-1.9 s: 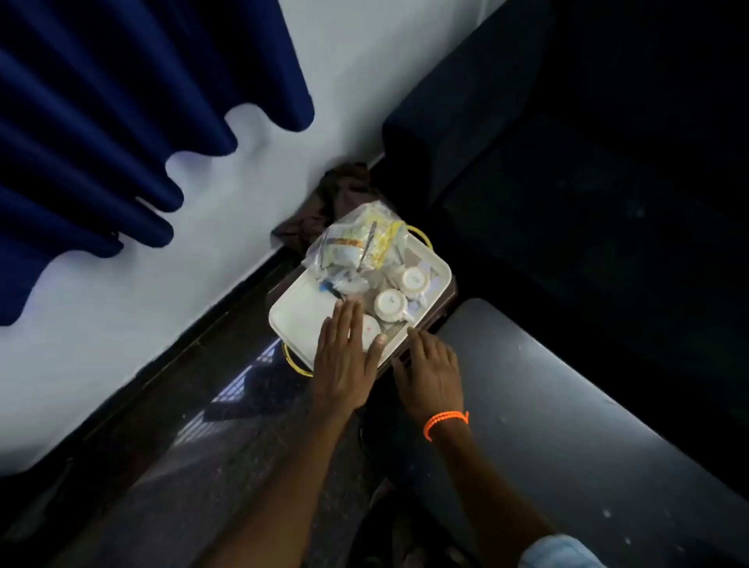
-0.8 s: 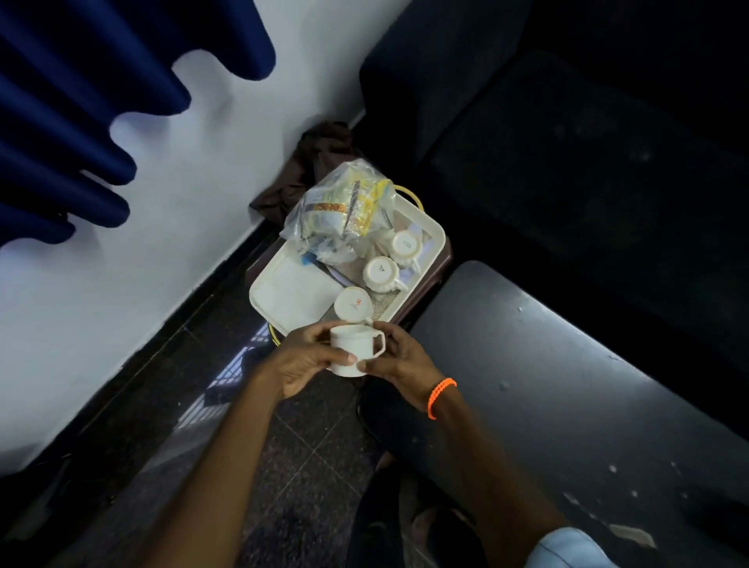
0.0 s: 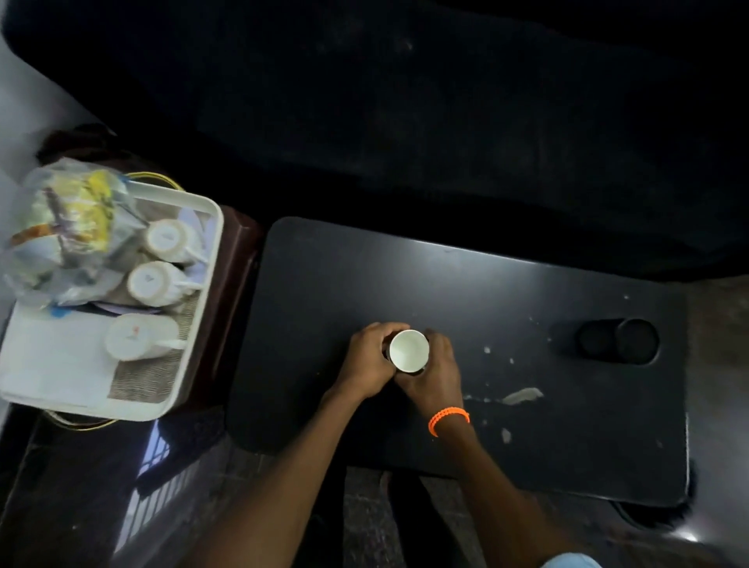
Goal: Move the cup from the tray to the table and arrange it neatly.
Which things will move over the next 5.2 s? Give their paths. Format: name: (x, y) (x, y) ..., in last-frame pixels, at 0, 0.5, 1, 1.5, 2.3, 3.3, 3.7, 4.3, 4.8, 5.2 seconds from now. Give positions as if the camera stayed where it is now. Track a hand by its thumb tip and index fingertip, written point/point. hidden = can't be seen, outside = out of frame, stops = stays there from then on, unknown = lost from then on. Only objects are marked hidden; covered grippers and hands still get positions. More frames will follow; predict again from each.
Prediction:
plain white mug: (408, 350) (424, 365) stops
plain white mug: (140, 336) (140, 336) (140, 336) (145, 341) (288, 316) (406, 330) stops
small white footed teacup: (156, 283) (156, 283) (156, 283) (156, 283) (156, 283) (156, 283) (156, 283) (162, 294) (325, 334) (362, 365)
left hand: (394, 364)/(403, 330) (406, 378)/(418, 344) (275, 323)/(264, 296) (113, 308)/(126, 328) (302, 346)/(283, 299) (390, 350)/(389, 301) (227, 289)/(211, 272) (147, 277)/(155, 277) (332, 361)/(321, 316) (361, 383)/(365, 343)
right hand: (395, 375)/(416, 341) (407, 388)/(429, 356) (313, 334)/(326, 321) (169, 324)/(176, 343) (321, 321)/(316, 293) (444, 339)/(422, 323) (309, 309)/(299, 284) (170, 272)/(185, 293) (343, 345)/(337, 323) (392, 374)/(381, 361)

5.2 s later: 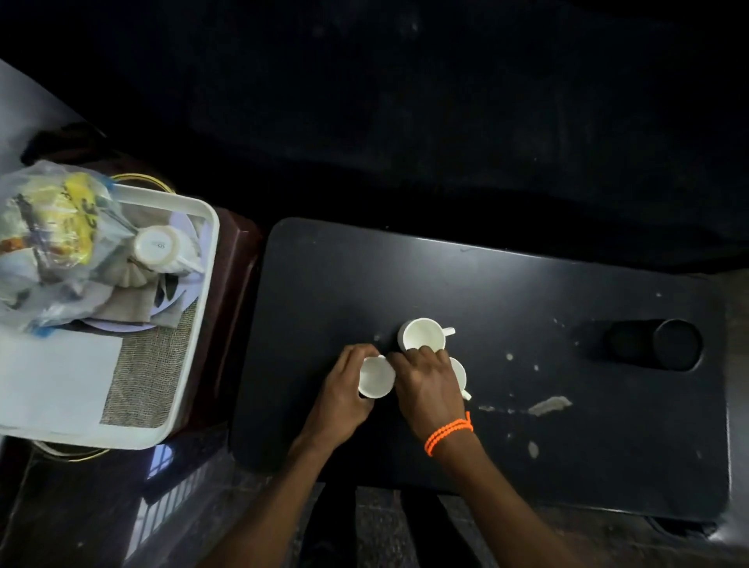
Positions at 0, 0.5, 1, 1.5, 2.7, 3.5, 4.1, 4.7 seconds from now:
small white footed teacup: (376, 377) (396, 373) (398, 376) (398, 376) (398, 376) (397, 370) stops
small white footed teacup: (164, 249) (164, 249) (164, 246) (167, 241) (474, 335) stops
left hand: (375, 398)/(379, 355) (400, 395)/(397, 345) (155, 255)/(151, 237) (149, 218)/(124, 226) (459, 327)/(476, 313) (409, 346)/(387, 380) (405, 344)/(386, 364) (373, 349)/(370, 346)
right hand: (410, 388)/(397, 374) (407, 369)/(399, 351) (221, 268)/(224, 266) (183, 240)/(184, 253) (460, 349)/(482, 330) (431, 404)/(457, 358) (433, 400)/(466, 364) (408, 401)/(421, 365)

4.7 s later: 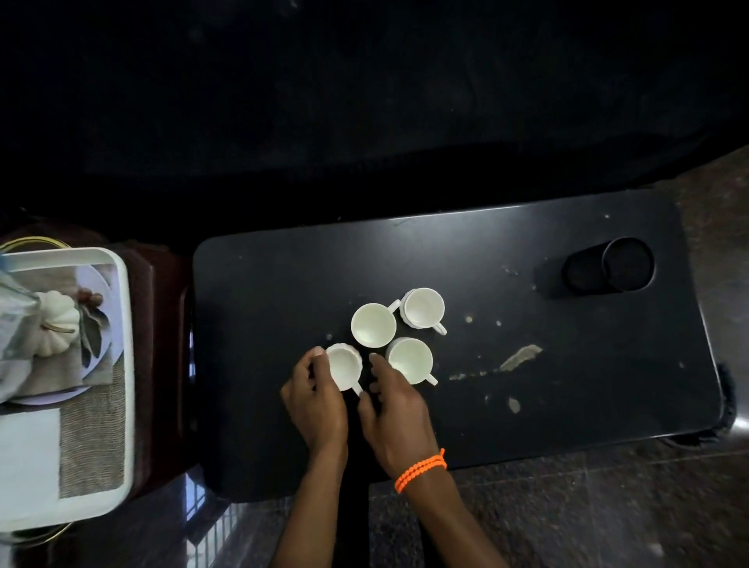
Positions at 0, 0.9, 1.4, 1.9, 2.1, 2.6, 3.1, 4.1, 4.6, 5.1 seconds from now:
plain white mug: (410, 361) (410, 361) (410, 361) (410, 361) (410, 361) (422, 374) (448, 423) stops
plain white mug: (373, 324) (373, 324) (373, 324) (373, 324) (373, 324) (373, 324) (373, 324) (373, 324) (375, 324) (354, 344)
small white footed teacup: (343, 367) (367, 433) (372, 454) stops
left hand: (316, 351)/(319, 348) (334, 411)/(358, 401) (338, 431)/(358, 416) (319, 433)/(326, 419) (357, 387)/(372, 375) (383, 354)/(409, 353) (410, 414)/(434, 405) (408, 413)/(423, 393) (359, 287)/(377, 289) (321, 320)/(351, 321)
right hand: (364, 395)/(371, 354) (381, 464)/(383, 425) (386, 481)/(384, 443) (420, 444)/(417, 409) (444, 380)/(452, 353) (443, 379)/(435, 369) (469, 443)/(467, 424) (468, 428)/(476, 411) (379, 356)/(384, 342) (362, 384)/(362, 332)

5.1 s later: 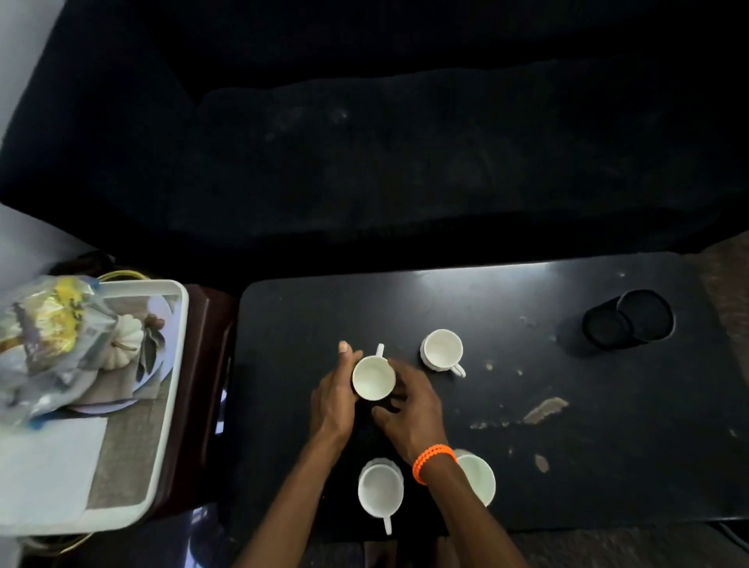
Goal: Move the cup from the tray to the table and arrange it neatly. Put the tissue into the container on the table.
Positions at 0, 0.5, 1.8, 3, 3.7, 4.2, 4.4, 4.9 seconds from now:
small white footed teacup: (441, 350) (441, 350) (459, 362) (451, 377) stops
left hand: (344, 342)/(371, 351) (335, 344)/(362, 356) (439, 318)/(455, 359) (437, 391)/(441, 407) (365, 449)/(361, 439) (24, 488)/(8, 481) (23, 510)/(4, 508) (40, 510)/(18, 509)
right hand: (379, 418)/(381, 365) (374, 422)/(375, 370) (439, 377)/(462, 348) (456, 438)/(488, 401) (394, 465)/(430, 423) (104, 488)/(109, 446) (49, 461)/(80, 414) (42, 466)/(54, 428)

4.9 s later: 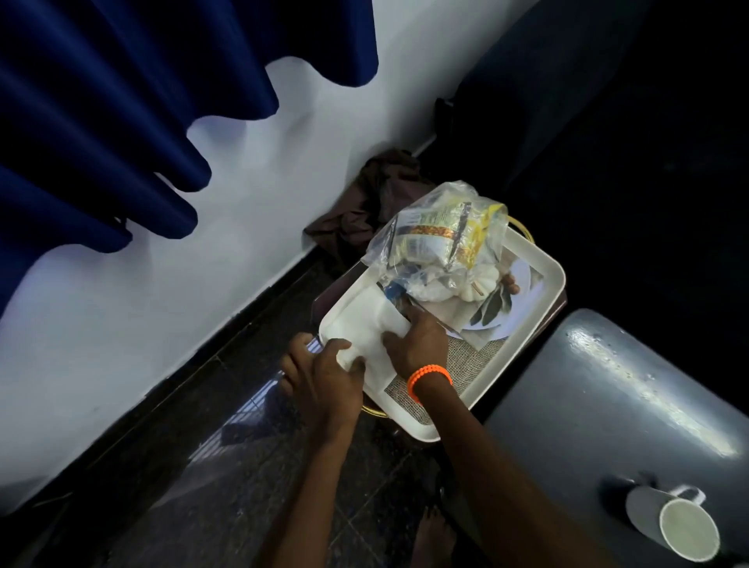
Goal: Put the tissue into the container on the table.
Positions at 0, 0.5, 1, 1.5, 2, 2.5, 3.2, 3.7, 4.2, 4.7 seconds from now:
white tissue: (370, 331) (480, 347) outside outside outside outside outside outside outside outside
left hand: (363, 363)/(351, 348) (478, 357)/(474, 359) outside outside outside outside outside outside outside outside
right hand: (386, 335)/(399, 309) (498, 362)/(516, 356) outside outside outside outside outside outside outside outside

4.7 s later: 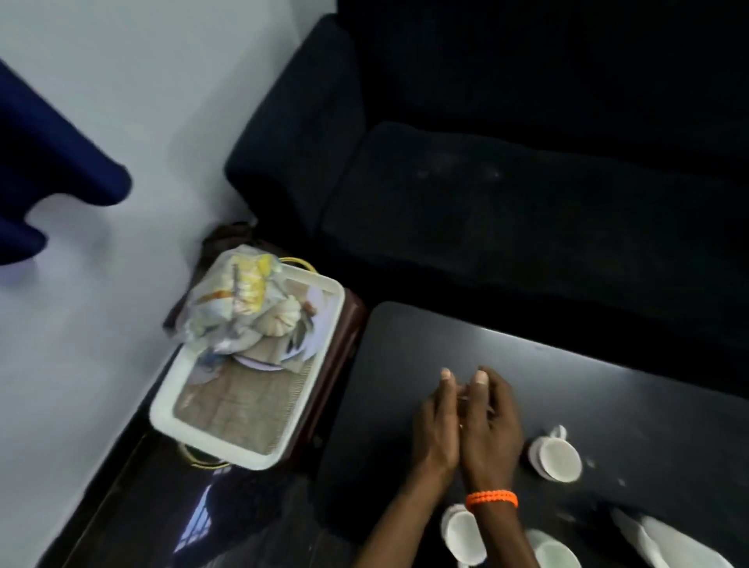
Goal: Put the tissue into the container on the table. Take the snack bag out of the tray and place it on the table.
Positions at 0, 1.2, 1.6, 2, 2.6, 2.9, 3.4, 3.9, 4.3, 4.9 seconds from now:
clear zip bag of snacks: (232, 300) (273, 339) (296, 329) (399, 395) (395, 394) (400, 396) (405, 396) (384, 391) (388, 390) (402, 395)
yellow snack packet: (250, 282) (272, 304) (301, 311) (406, 361) (400, 357) (382, 364) (372, 393) (463, 338) (460, 355) (448, 360)
green and white snack packet: hidden (254, 348) hidden hidden hidden hidden hidden (346, 368) (355, 371) (369, 386)
left hand: (450, 374)/(483, 403) (228, 305)/(227, 319) (277, 283)/(289, 295) (371, 381)/(368, 374) (353, 395)/(365, 401) (361, 373)/(340, 378) (338, 389)/(343, 378) (316, 378)/(318, 358) (332, 379)/(336, 362) (358, 398)/(357, 375)
right hand: (480, 379)/(474, 372) (281, 327)/(292, 318) (318, 300)/(300, 310) (415, 373)/(390, 374) (418, 397)/(414, 393) (427, 405)/(432, 393) (384, 371)/(404, 364) (479, 348)/(507, 311) (460, 367)/(479, 355) (368, 400)/(392, 369)

